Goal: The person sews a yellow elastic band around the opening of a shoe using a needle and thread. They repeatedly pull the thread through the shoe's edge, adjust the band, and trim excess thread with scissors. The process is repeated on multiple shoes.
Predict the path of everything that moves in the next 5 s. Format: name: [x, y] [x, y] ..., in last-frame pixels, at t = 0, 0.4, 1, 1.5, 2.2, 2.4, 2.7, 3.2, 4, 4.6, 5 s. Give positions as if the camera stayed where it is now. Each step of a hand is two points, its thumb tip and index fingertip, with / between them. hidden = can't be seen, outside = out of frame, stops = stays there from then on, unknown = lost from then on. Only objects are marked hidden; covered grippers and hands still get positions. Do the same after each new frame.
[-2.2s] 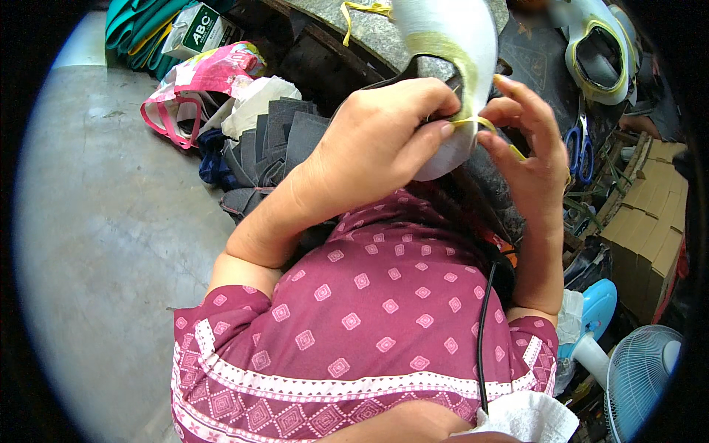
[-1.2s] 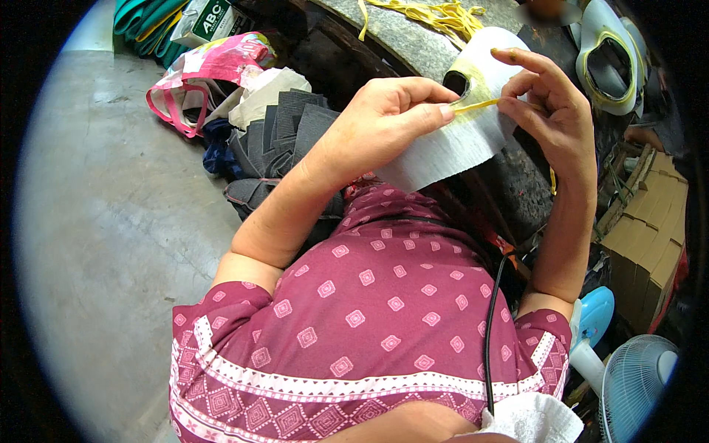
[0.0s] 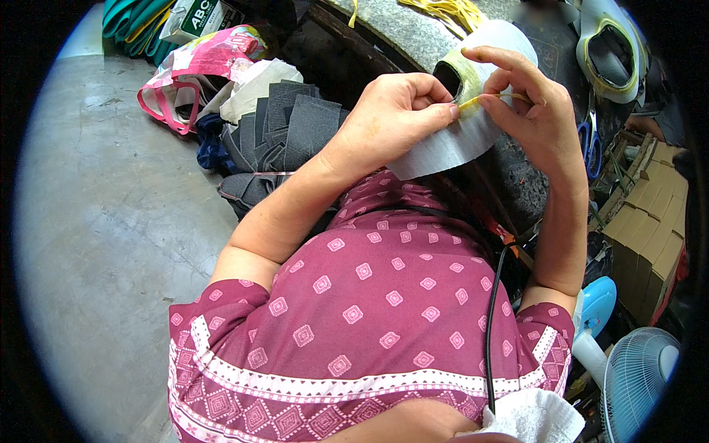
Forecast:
grey shoe upper with black lining: [465, 102] [465, 106] [461, 107] [537, 76] [488, 89] [490, 91] [483, 88] [478, 89] [468, 92] [466, 100] [466, 126]
long yellow elastic band: [470, 102] [466, 107] [463, 107] [532, 113] [498, 101] [499, 102] [495, 101] [490, 97] [478, 99] [479, 107] [482, 121]
left hand: [454, 113]/[449, 110] [450, 120]/[444, 115] [450, 115]/[444, 108] [493, 79]/[500, 74] [465, 99]/[466, 84] [472, 103]/[472, 85] [464, 103]/[464, 89] [468, 111]/[459, 91] [463, 119]/[446, 103] [455, 111]/[457, 92] [453, 126]/[464, 109]
right hand: [488, 102]/[464, 50] [481, 106]/[458, 55] [478, 104]/[454, 53] [527, 126]/[548, 90] [519, 102]/[528, 63] [516, 105]/[523, 65] [518, 99]/[524, 55] [507, 94]/[505, 44] [488, 103]/[475, 44] [492, 115]/[478, 59] [500, 127]/[501, 73]

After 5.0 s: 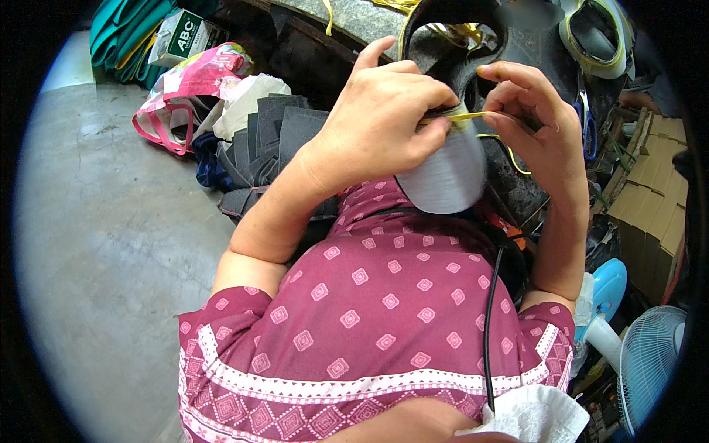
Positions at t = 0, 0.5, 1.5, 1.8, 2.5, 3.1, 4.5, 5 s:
grey shoe upper with black lining: [452, 122] [430, 128] [430, 127] [436, 128] [447, 125] [459, 129] [469, 129] [466, 124]
long yellow elastic band: [468, 115] [445, 116] [439, 113] [449, 106] [462, 109] [471, 101] [485, 94] [478, 91]
left hand: [439, 124]/[449, 105] [425, 125]/[422, 110] [421, 126]/[423, 104] [441, 121]/[430, 105] [433, 120]/[434, 105] [451, 123]/[449, 112] [469, 116]/[460, 108] [464, 114]/[459, 104]
right hand: [487, 119]/[481, 64] [464, 114]/[450, 70] [454, 103]/[440, 61] [455, 101]/[444, 55] [484, 103]/[476, 55] [489, 86]/[480, 36] [505, 83]/[489, 26] [500, 80]/[469, 22]

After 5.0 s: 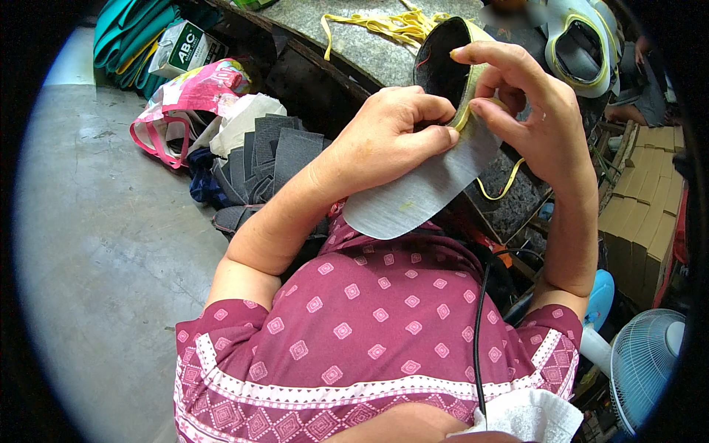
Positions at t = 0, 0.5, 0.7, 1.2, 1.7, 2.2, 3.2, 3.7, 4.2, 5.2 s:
grey shoe upper with black lining: [452, 147] [444, 151] [437, 145] [439, 139] [448, 144] [452, 151] [451, 151] [447, 153] stops
long yellow elastic band: [464, 116] [452, 120] [452, 112] [472, 104] [477, 113] [470, 108] [470, 109] [477, 111] [470, 104] [475, 104]
left hand: [450, 138]/[446, 128] [443, 143]/[426, 125] [448, 126]/[441, 98] [452, 117]/[457, 93] [444, 139]/[453, 107] [441, 148]/[463, 98] [440, 153]/[462, 106] [455, 139]/[464, 86] [448, 118]/[464, 93] [458, 133]/[464, 92]
right hand: [485, 106]/[457, 52] [475, 117]/[445, 42] [472, 101]/[437, 39] [477, 126]/[478, 51] [511, 102]/[492, 41] [486, 71]/[477, 17] [483, 84]/[470, 41] [497, 90]/[496, 47] [486, 71]/[482, 34] [491, 87]/[483, 37]

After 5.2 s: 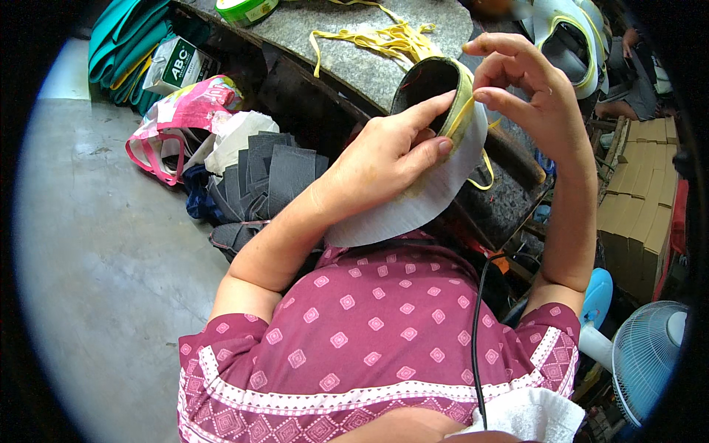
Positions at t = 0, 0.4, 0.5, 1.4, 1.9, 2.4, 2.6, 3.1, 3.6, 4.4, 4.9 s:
left hand: [447, 145]/[451, 104] [444, 151]/[452, 103] [443, 151]/[449, 109] [435, 136]/[437, 102] [438, 137]/[444, 101] [442, 141]/[447, 101] [441, 141]/[448, 103] [442, 144]/[449, 107] [446, 143]/[449, 106] [441, 144]/[446, 104] [445, 149]/[449, 110]
right hand: [477, 97]/[467, 48] [471, 97]/[460, 54] [469, 99]/[459, 57] [462, 108]/[462, 69] [465, 104]/[489, 72] [465, 109]/[487, 84] [465, 109]/[481, 88] [473, 119]/[477, 97] [468, 131]/[495, 83] [488, 118]/[501, 75] [470, 120]/[482, 76]

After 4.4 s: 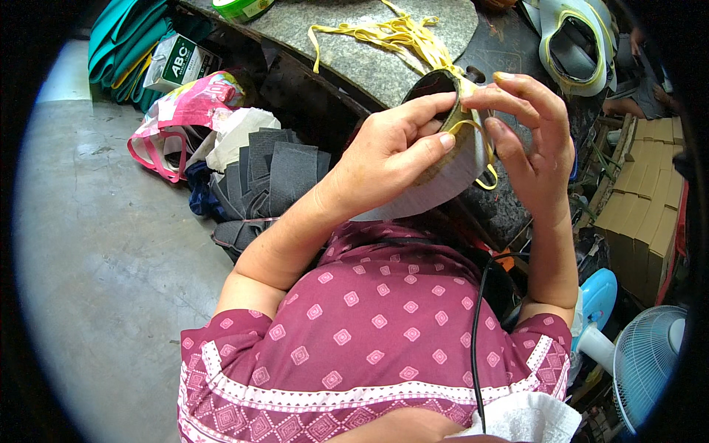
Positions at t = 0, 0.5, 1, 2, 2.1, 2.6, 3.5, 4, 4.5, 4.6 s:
grey shoe upper with black lining: [439, 162] [441, 165] [439, 164] [439, 132] [441, 137] [434, 136] [429, 143] [433, 139] [435, 146] [432, 146]
long yellow elastic band: [464, 122] [464, 127] [463, 130] [457, 115] [459, 130] [458, 117] [472, 109] [464, 114] [466, 129] [462, 119]
blue-handled scissors: [569, 158] [569, 158] [569, 158] [569, 158] [566, 152] [561, 140] [511, 153] [555, 124] [549, 121] [549, 121]
left hand: [446, 142]/[451, 100] [449, 147]/[454, 106] [453, 144]/[462, 105] [442, 116]/[439, 112] [432, 108]/[431, 105] [428, 96]/[435, 98] [440, 103]/[461, 102] [442, 102]/[456, 104] [446, 115]/[452, 119] [443, 113]/[450, 118]
right hand: [495, 116]/[508, 71] [476, 117]/[488, 72] [478, 114]/[485, 82] [468, 116]/[484, 58] [501, 112]/[522, 64] [561, 163]/[572, 125] [502, 204]/[549, 129] [553, 152]/[575, 101] [475, 153]/[511, 92] [469, 145]/[495, 91]

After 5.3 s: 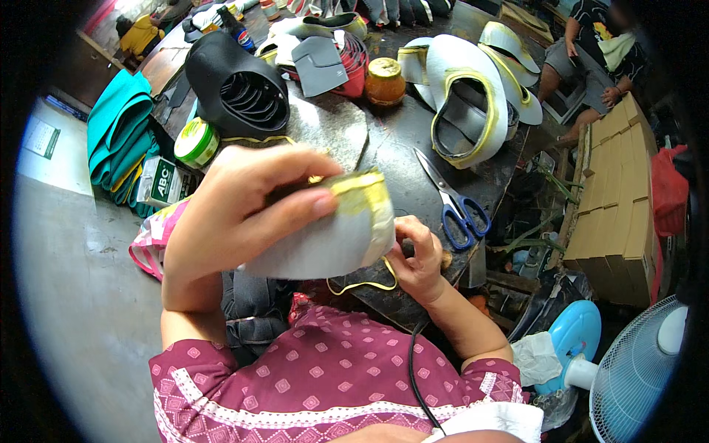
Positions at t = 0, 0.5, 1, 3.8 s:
grey shoe upper with black lining: [327, 227] [524, 38] [446, 42] [441, 54]
long yellow elastic band: [366, 284] [338, 247] [330, 253] [373, 154]
left hand: [333, 198]/[333, 178] [498, 27]/[509, 20] [472, 87]/[483, 65] [313, 226]/[309, 213]
right hand: [387, 237]/[393, 221] [400, 230]/[417, 219] [403, 226]/[418, 213] [665, 353]/[666, 354]

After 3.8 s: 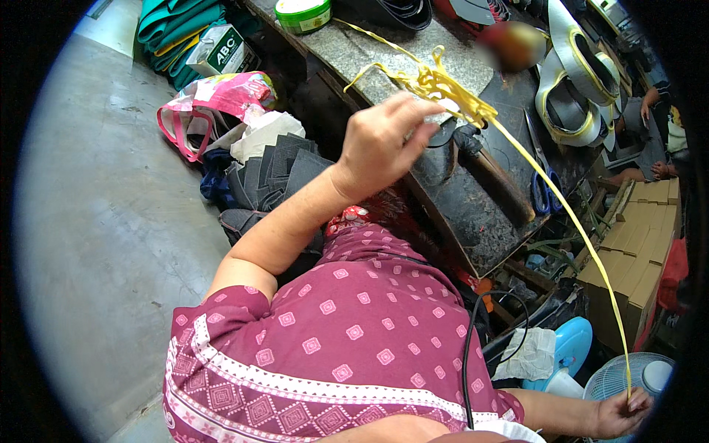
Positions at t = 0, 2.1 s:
long yellow elastic band: [471, 105] [332, 91]
left hand: [434, 127]/[440, 110] [281, 97]/[293, 95]

